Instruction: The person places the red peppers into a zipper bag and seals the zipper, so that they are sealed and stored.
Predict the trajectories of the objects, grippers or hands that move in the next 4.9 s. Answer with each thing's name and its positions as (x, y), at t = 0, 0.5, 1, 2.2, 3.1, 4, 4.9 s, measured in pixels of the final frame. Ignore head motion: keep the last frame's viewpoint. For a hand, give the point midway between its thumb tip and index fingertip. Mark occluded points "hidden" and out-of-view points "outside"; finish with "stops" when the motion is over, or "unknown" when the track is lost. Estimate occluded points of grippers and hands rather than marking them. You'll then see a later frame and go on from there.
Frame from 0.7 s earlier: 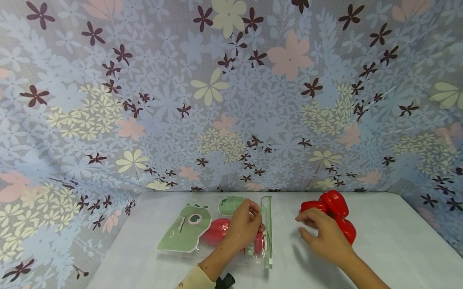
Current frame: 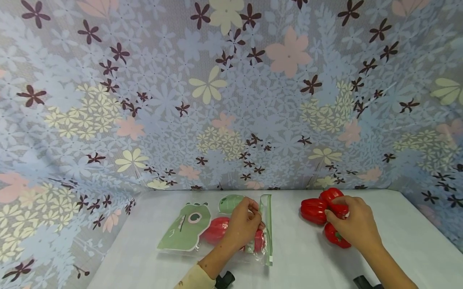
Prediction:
red bell pepper: (337, 234) (339, 232) (338, 231) (338, 227) (321, 221) (294, 238) (280, 248)
left hand: (266, 210) (266, 211) (266, 211) (266, 211) (266, 212) (267, 214) (268, 219)
right hand: (334, 207) (341, 215) (340, 223) (341, 222) (323, 221) (299, 238) (284, 247)

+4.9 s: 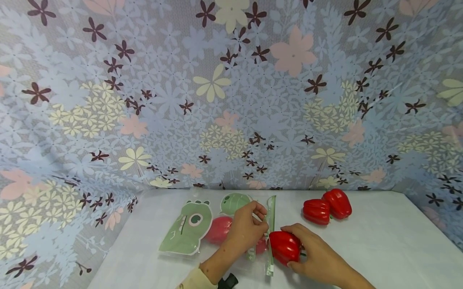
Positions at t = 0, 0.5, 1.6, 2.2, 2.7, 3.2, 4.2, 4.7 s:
red bell pepper: (284, 247) (283, 246) (271, 241) (271, 234) (271, 231) (273, 237) (260, 243) (254, 241)
red bell pepper: (255, 242) (255, 242) (233, 230) (231, 227) (234, 223) stops
right hand: (287, 247) (285, 245) (279, 239) (279, 233) (279, 230) (279, 234) (272, 241) (283, 231)

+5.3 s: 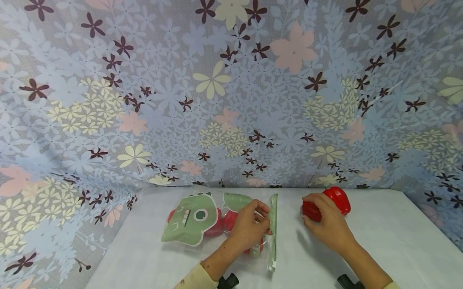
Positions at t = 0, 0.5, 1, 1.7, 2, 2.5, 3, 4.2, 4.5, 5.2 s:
red bell pepper: (315, 210) (315, 209) (315, 208) (312, 210) (308, 210) (300, 212) (289, 216) (276, 220) (270, 216) (261, 216)
left hand: (275, 214) (271, 209) (270, 206) (272, 208) (273, 208) stops
right hand: (307, 209) (317, 207) (322, 208) (317, 211) (314, 211) (308, 212) (297, 217) (281, 220) (278, 215) (275, 210)

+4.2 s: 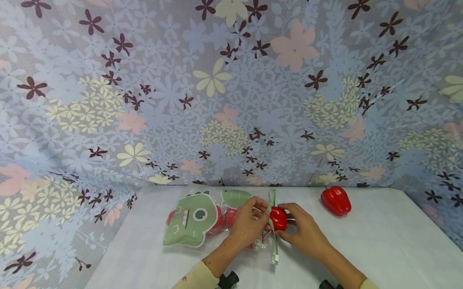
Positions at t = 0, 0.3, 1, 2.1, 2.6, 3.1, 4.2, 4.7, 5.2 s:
red bell pepper: (276, 218) (271, 215) (261, 214) hidden hidden hidden hidden hidden hidden
right hand: (282, 218) (278, 214) (275, 209) (278, 209) (298, 201) (314, 194) (336, 194) (337, 196) (334, 193)

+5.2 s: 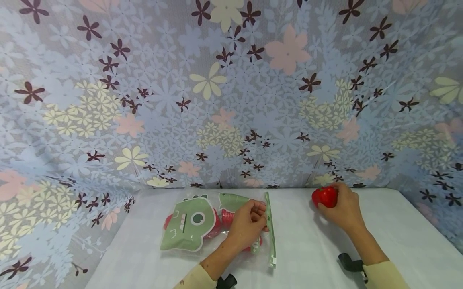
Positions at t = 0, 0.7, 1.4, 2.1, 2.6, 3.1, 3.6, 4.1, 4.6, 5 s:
red bell pepper: (325, 197) (315, 201) (303, 205) (289, 211) (280, 218) (272, 215) (270, 217) (267, 213) (258, 210) (254, 209)
right hand: (330, 194) (318, 196) (309, 203) (298, 209) (289, 215) (280, 216) (279, 214) (279, 213) (275, 212) (274, 210)

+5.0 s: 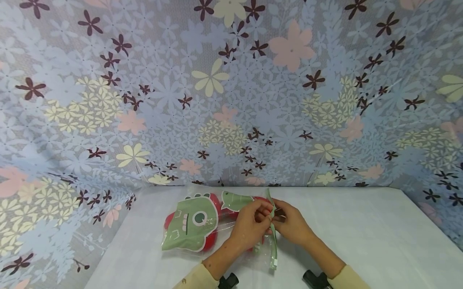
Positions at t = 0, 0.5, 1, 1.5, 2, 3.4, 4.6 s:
left hand: (279, 213) (278, 212) (278, 212) (276, 211) (275, 209) (270, 201) (281, 220)
right hand: (276, 208) (275, 210) (275, 211) (277, 212) (283, 216) (278, 244) (280, 239)

